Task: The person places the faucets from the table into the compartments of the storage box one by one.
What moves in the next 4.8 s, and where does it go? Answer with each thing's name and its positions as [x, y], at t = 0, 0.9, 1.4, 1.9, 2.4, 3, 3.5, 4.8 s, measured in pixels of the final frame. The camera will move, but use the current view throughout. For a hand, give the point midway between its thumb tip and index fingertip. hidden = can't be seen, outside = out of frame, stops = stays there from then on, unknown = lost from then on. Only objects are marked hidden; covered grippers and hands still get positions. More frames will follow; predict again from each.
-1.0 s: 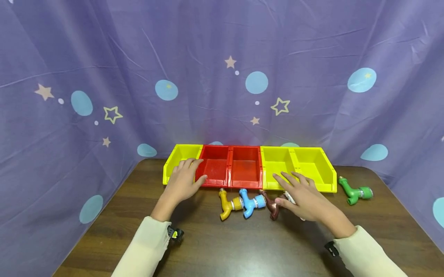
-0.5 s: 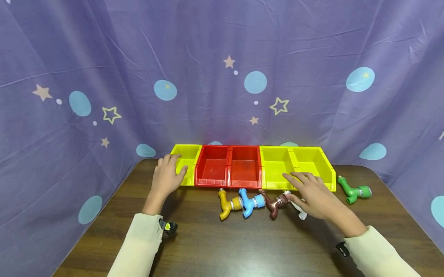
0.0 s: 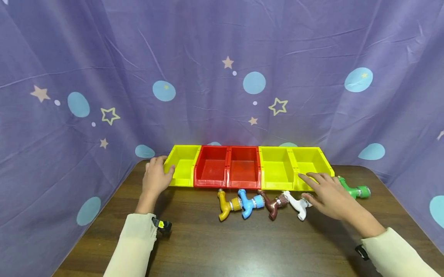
green faucet: [354, 192] [354, 192] [354, 192] [350, 193] [350, 194] [350, 193] [351, 188] [331, 167]
right hand: [295, 185] [324, 187] [333, 191] [334, 196] [338, 197] [337, 198] [338, 193] [318, 173]

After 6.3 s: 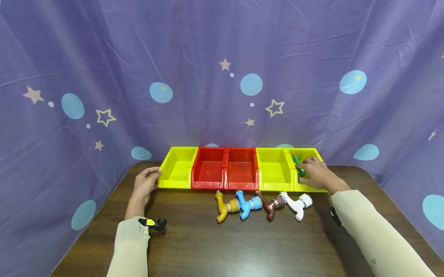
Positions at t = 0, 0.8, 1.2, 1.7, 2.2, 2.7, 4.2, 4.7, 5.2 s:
right hand: [292, 173] [290, 171] [290, 171] [290, 171] [291, 169] [294, 173] [287, 208] [289, 214] [289, 217]

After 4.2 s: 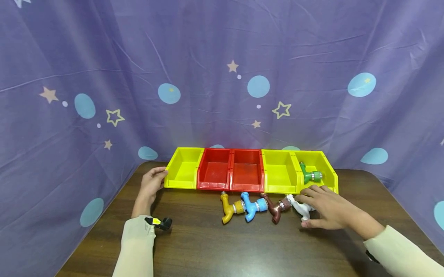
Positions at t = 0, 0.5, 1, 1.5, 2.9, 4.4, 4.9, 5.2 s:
white faucet: [302, 209] [303, 211] [304, 214] [306, 216] [298, 182] [276, 168] [274, 167] [272, 166]
right hand: [293, 211] [294, 217] [295, 220] [297, 221] [292, 191] [266, 175] stops

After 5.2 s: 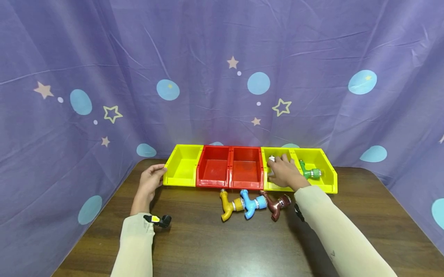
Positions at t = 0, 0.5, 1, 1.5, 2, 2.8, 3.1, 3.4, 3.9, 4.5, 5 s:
white faucet: [272, 164] [272, 165] [271, 170] [271, 169] [277, 172] stops
right hand: [262, 173] [263, 173] [263, 174] [263, 173] [263, 172] [266, 176] [266, 181] [266, 188] [266, 204] [265, 218] [270, 218]

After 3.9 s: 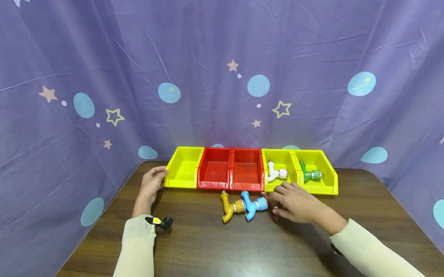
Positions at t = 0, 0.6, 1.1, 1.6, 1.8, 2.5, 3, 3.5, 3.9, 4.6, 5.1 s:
brown faucet: [275, 209] [276, 212] [278, 214] [280, 216] [281, 216] [276, 204] [268, 193] [255, 181] [250, 177] [242, 169] [241, 171]
right hand: [267, 206] [266, 219] [270, 220] [273, 223] [274, 222] [269, 211] [261, 201] [249, 192] [243, 186] [233, 177] [231, 174]

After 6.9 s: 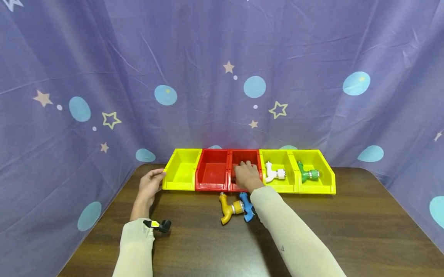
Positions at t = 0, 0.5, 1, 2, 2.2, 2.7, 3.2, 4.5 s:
right hand: [230, 175] [231, 174] [235, 171] [251, 168] [257, 167] [270, 168] [287, 166] [330, 168]

